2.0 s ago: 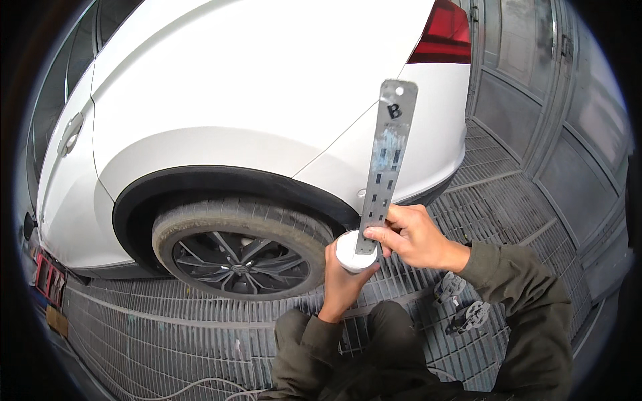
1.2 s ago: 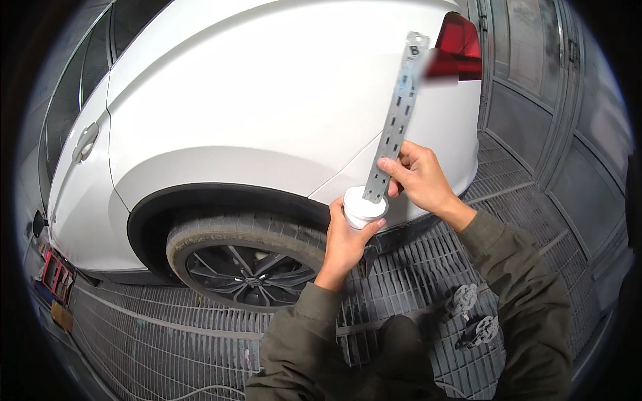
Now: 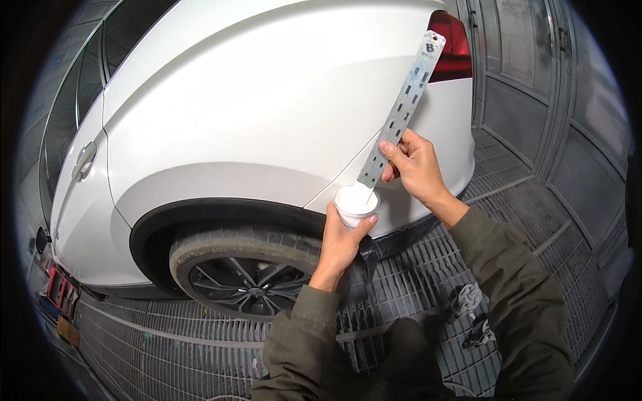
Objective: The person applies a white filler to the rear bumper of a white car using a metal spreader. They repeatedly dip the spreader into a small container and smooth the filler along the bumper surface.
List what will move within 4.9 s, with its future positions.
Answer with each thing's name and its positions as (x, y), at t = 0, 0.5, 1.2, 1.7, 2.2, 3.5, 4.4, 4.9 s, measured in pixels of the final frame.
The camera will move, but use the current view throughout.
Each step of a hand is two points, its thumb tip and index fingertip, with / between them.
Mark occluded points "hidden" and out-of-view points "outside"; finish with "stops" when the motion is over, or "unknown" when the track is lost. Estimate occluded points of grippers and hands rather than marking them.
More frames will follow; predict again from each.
small cup of white paint: (356, 205) (353, 207) (352, 207) (351, 206) (349, 208) (404, 172) (386, 179) (387, 178)
slotted metal mixing stick: (400, 116) (398, 121) (394, 125) (395, 123) (393, 124) (432, 82) (414, 77) (413, 83)
left hand: (374, 217)/(350, 197) (374, 217)/(349, 197) (374, 217)/(349, 199) (371, 216)/(346, 196) (369, 220)/(346, 198) (424, 183)/(398, 162) (408, 190)/(374, 172) (409, 187)/(374, 170)
right hand: (379, 148)/(379, 154) (390, 125)/(390, 134) (390, 122)/(390, 132) (387, 122)/(387, 131) (387, 122)/(388, 133) (424, 118)/(425, 127) (403, 119)/(409, 132) (406, 116)/(415, 132)

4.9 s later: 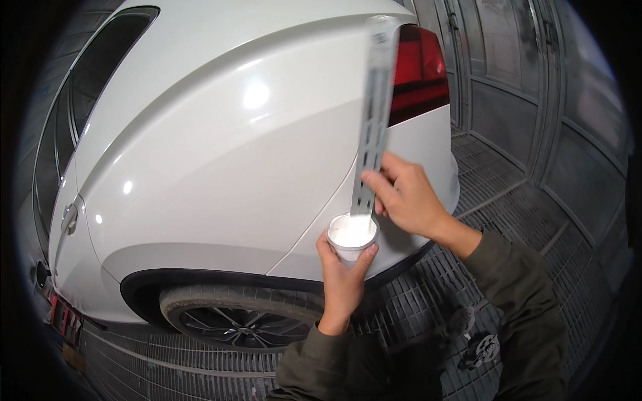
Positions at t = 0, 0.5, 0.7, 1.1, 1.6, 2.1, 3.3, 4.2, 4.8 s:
small cup of white paint: (352, 236) (353, 236) (351, 235) (346, 234) (345, 229) (344, 219) (334, 219) (336, 229) (345, 234)
slotted metal mixing stick: (372, 128) (386, 131) (387, 134) (386, 134) (384, 129) (385, 124) (346, 121) (372, 133) (373, 149)
left hand: (375, 246)/(339, 226) (377, 244)/(339, 225) (375, 243)/(337, 226) (370, 243)/(336, 225) (369, 236)/(338, 222) (366, 225)/(334, 211) (352, 225)/(334, 210) (360, 234)/(332, 221) (371, 237)/(338, 225)
right hand: (364, 172)/(377, 187) (376, 149)/(378, 163) (380, 138)/(379, 153) (380, 136)/(379, 152) (378, 133)/(377, 149) (374, 131)/(373, 145) (345, 170)/(357, 180) (363, 138)/(358, 149) (376, 137)/(377, 156)

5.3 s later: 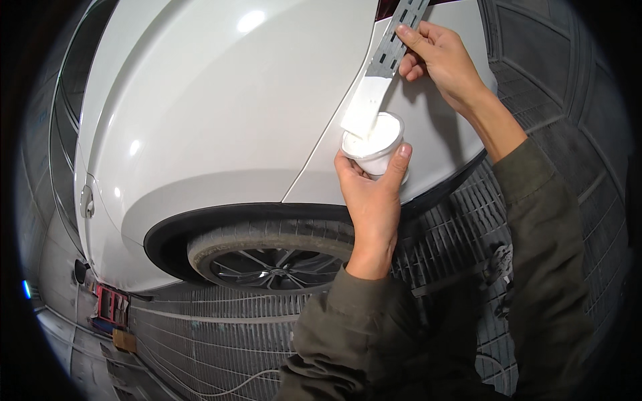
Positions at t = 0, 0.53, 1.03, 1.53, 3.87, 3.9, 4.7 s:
small cup of white paint: (373, 142) (448, 276) (439, 320) (459, 307) (502, 274) stops
slotted metal mixing stick: (393, 42) (381, 169) (388, 236) (430, 218) (492, 161) (492, 161) (488, 158)
tint can with pouring lid and blue label: hidden (528, 289) (521, 301) (534, 303) (551, 255) (551, 255) (546, 259)
left hand: (407, 145)/(365, 136) (457, 298)/(446, 249) (447, 346)/(443, 299) (465, 327)/(456, 289) (513, 300)/(493, 252) stops
right hand: (394, 29)/(400, 50) (501, 189)/(485, 180) (514, 308)/(509, 314) (554, 278)/(544, 292) (576, 286)/(612, 223) (574, 290)/(612, 223) (585, 269)/(609, 228)

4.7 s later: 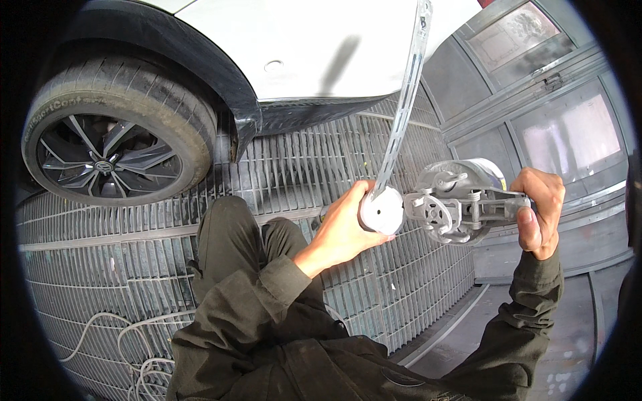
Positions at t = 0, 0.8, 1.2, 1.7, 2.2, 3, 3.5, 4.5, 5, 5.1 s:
small cup of white paint: (381, 211) (379, 209) (376, 210) (333, 243) (302, 259) (327, 245) (328, 229) stops
slotted metal mixing stick: (406, 98) (402, 100) (399, 101) (347, 134) (279, 150) (416, 185) (427, 243) (413, 236) (424, 242) (432, 224)
tint can with pouring lid and blue label: (461, 199) (463, 195) (455, 198) (384, 246) (362, 257) (362, 250) stops
left hand: (392, 240)/(374, 187) (390, 239)/(372, 185) (384, 238)/(370, 187) (334, 271)/(331, 222) (308, 287)/(308, 239) (331, 273)/(331, 222) (338, 253)/(327, 207) stops
right hand: (515, 213)/(521, 199) (501, 230)/(520, 194) (512, 222)/(522, 196) (420, 232)/(408, 238) (360, 264)/(361, 269) (366, 224)/(365, 214) (366, 241)/(363, 228) (375, 235)/(373, 227) (375, 241)/(372, 231) (379, 231)/(378, 217)

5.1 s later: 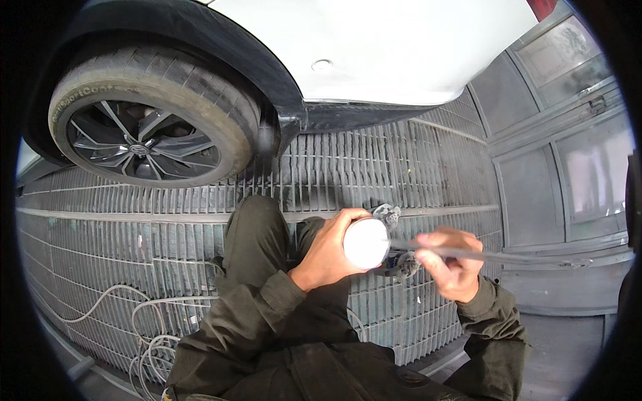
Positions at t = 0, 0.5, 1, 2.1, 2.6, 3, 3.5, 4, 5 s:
small cup of white paint: (365, 244) (363, 247) (369, 251) (367, 241) (364, 239) (364, 239) (368, 242) (365, 244) (363, 231)
slotted metal mixing stick: (471, 256) (457, 274) (465, 272) (468, 256) (470, 252) (459, 261) (471, 246) (466, 250) (462, 253)
left hand: (375, 266)/(366, 216) (373, 268)/(369, 224) (373, 271)/(368, 230) (373, 259)/(371, 212) (371, 256)/(361, 214) (370, 258)/(361, 213) (369, 260)/(365, 215) (369, 263)/(363, 222) (368, 251)/(362, 204)
right hand: (417, 255)/(418, 240) (398, 266)/(391, 252) (406, 266)/(401, 253) (405, 260)/(404, 247) (399, 254)/(400, 241) (397, 256)/(396, 245) (399, 250)/(400, 240) (401, 247)/(402, 239) (395, 247)/(395, 235)

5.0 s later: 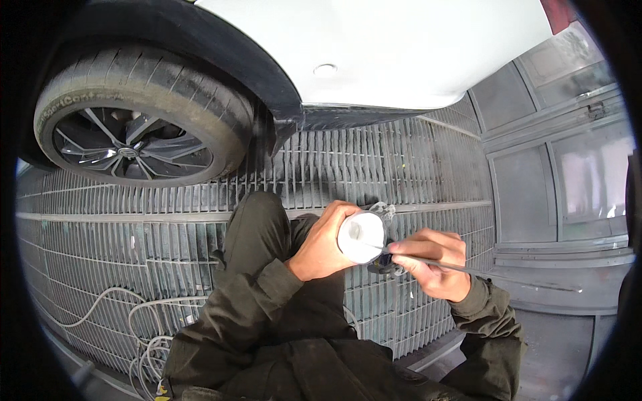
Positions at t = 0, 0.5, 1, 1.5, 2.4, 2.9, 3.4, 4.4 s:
small cup of white paint: (361, 238) (399, 223) (410, 232) (401, 231) (377, 226) (365, 222) (360, 219) (351, 249)
slotted metal mixing stick: (461, 269) (519, 232) (521, 248) (512, 240) (478, 229) (489, 202) (479, 230) (482, 250)
left hand: (366, 257)/(361, 211) (396, 251)/(408, 202) (407, 251)/(416, 203) (403, 249)/(401, 201) (381, 246)/(380, 200) (364, 253)/(379, 204) (364, 243)/(365, 191) (359, 275)/(354, 220)
right hand: (396, 261)/(396, 249) (456, 232)/(456, 220) (463, 240)/(467, 230) (455, 232)/(460, 222) (420, 226)/(421, 211) (423, 215)/(421, 199) (403, 229)/(408, 218) (402, 259)/(405, 249)

